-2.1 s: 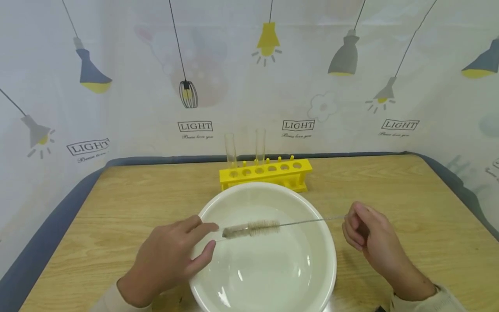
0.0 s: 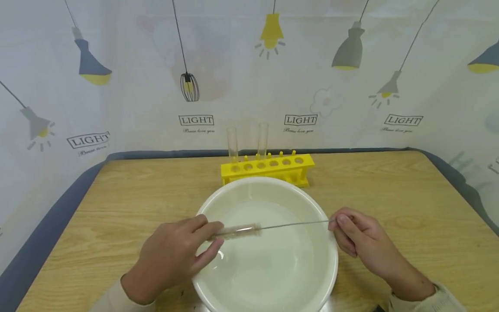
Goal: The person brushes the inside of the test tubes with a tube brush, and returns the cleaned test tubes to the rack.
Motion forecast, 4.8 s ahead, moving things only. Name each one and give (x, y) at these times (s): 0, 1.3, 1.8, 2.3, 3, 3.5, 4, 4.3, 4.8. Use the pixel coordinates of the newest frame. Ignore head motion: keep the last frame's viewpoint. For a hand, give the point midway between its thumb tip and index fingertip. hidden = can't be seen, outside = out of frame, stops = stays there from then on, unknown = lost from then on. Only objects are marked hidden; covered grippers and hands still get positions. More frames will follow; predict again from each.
wire tube brush: (265, 228) (260, 235) (261, 237) (257, 246) (257, 250) stops
clear glass test tube: (217, 234) (227, 237) (242, 236) (244, 244) (247, 247) (249, 250) (246, 251) (244, 250) (242, 248)
left hand: (224, 231) (238, 235) (252, 234) (257, 242) (259, 245) (262, 248) (258, 248) (257, 247) (254, 244)
right hand: (332, 221) (331, 232) (330, 234) (322, 245) (311, 251) (308, 256) (311, 260) stops

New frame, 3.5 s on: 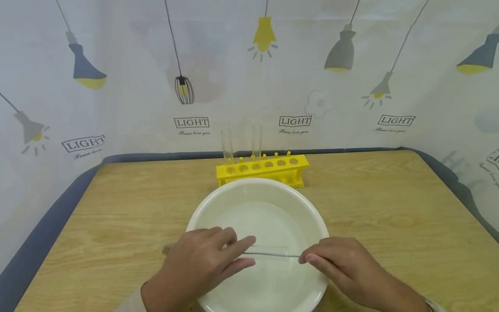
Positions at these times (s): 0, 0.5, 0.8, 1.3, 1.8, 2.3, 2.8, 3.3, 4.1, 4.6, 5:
wire tube brush: (251, 253) (250, 254) (250, 252) (250, 251) (252, 250) (253, 247) (259, 243) (264, 240) (270, 232) (272, 230) (273, 227)
clear glass test tube: (243, 250) (240, 251) (238, 250) (236, 248) (237, 246) (235, 244) (233, 240) (232, 240) (224, 232) (218, 230) (217, 229)
left hand: (256, 248) (252, 248) (251, 247) (248, 244) (247, 244) (243, 241) (241, 238) (240, 239) (233, 231) (230, 228) (228, 227)
right hand: (302, 255) (305, 259) (306, 259) (309, 259) (313, 258) (316, 254) (323, 247) (330, 243) (340, 236) (342, 232) (344, 229)

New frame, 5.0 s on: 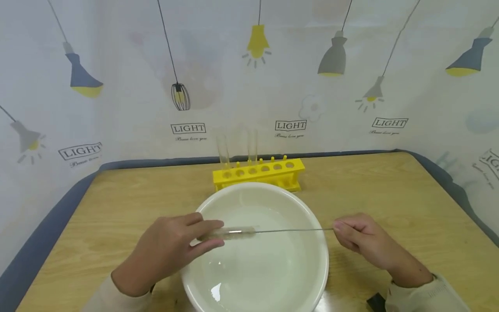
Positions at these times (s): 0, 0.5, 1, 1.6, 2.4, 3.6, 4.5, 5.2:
wire tube brush: (271, 231) (272, 228) (275, 226) (276, 224) (280, 223) (276, 223) (266, 234) (264, 238)
clear glass test tube: (214, 233) (211, 232) (207, 229) (200, 228) (198, 228) (202, 230) (211, 237) (215, 240)
left hand: (225, 231) (222, 230) (219, 228) (210, 226) (205, 226) (207, 228) (215, 237) (219, 240)
right hand: (341, 231) (344, 228) (348, 224) (349, 223) (354, 220) (347, 220) (337, 228) (335, 230)

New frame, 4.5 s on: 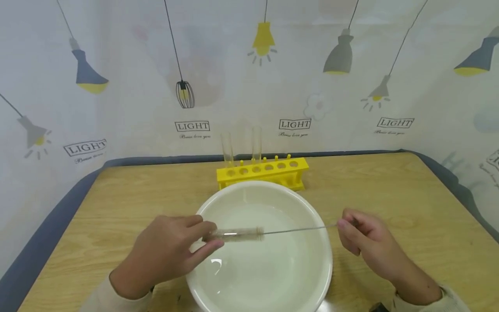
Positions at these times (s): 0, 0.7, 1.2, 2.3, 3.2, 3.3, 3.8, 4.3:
wire tube brush: (270, 233) (268, 237) (267, 237) (263, 240) (258, 245) (257, 246) (253, 245) (250, 254)
clear glass test tube: (215, 235) (219, 238) (219, 239) (219, 240) (224, 243) (225, 244) (230, 241) (236, 249)
left hand: (219, 235) (223, 238) (223, 239) (225, 241) (229, 244) (230, 245) (232, 242) (240, 248)
right hand: (342, 228) (339, 230) (338, 230) (331, 234) (324, 239) (323, 241) (317, 251) (313, 258)

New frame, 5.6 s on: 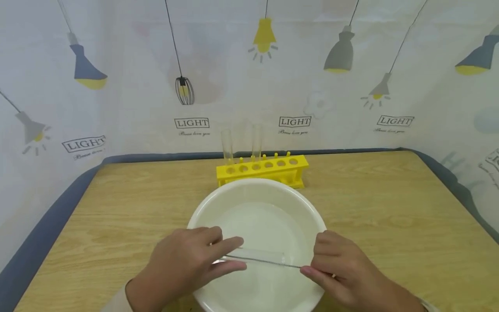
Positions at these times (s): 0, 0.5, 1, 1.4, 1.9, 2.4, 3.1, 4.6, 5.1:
wire tube brush: (248, 258) (248, 257) (255, 250) (261, 247) (266, 241) (271, 237) (268, 239) (275, 238) (284, 236)
clear glass test tube: (238, 254) (235, 253) (230, 248) (225, 245) (219, 237) (215, 235) (207, 239) (184, 242) (177, 212)
left hand: (242, 251) (239, 249) (236, 244) (232, 241) (228, 235) (225, 232) (216, 237) (192, 240) (181, 210)
right hand: (307, 273) (310, 269) (313, 255) (326, 257) (331, 248) (343, 241) (347, 239) (352, 236) (352, 230)

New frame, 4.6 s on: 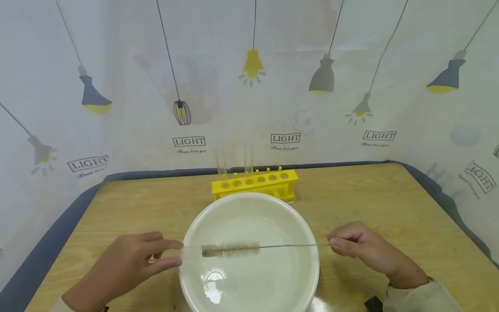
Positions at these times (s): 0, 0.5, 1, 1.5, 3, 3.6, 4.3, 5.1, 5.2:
clear glass test tube: (179, 252) (174, 224) (203, 176) (222, 143) (233, 164) (236, 159) (237, 167) stops
clear glass test tube: (249, 163) (249, 163) (249, 163) (249, 163) (249, 163) (249, 163) (249, 163) (251, 157) (251, 153)
left hand: (187, 250) (178, 221) (206, 175) (230, 140) (240, 174) (244, 163) (252, 148) stops
right hand: (338, 243) (338, 238) (331, 242) (325, 246) (322, 245) (322, 246) stops

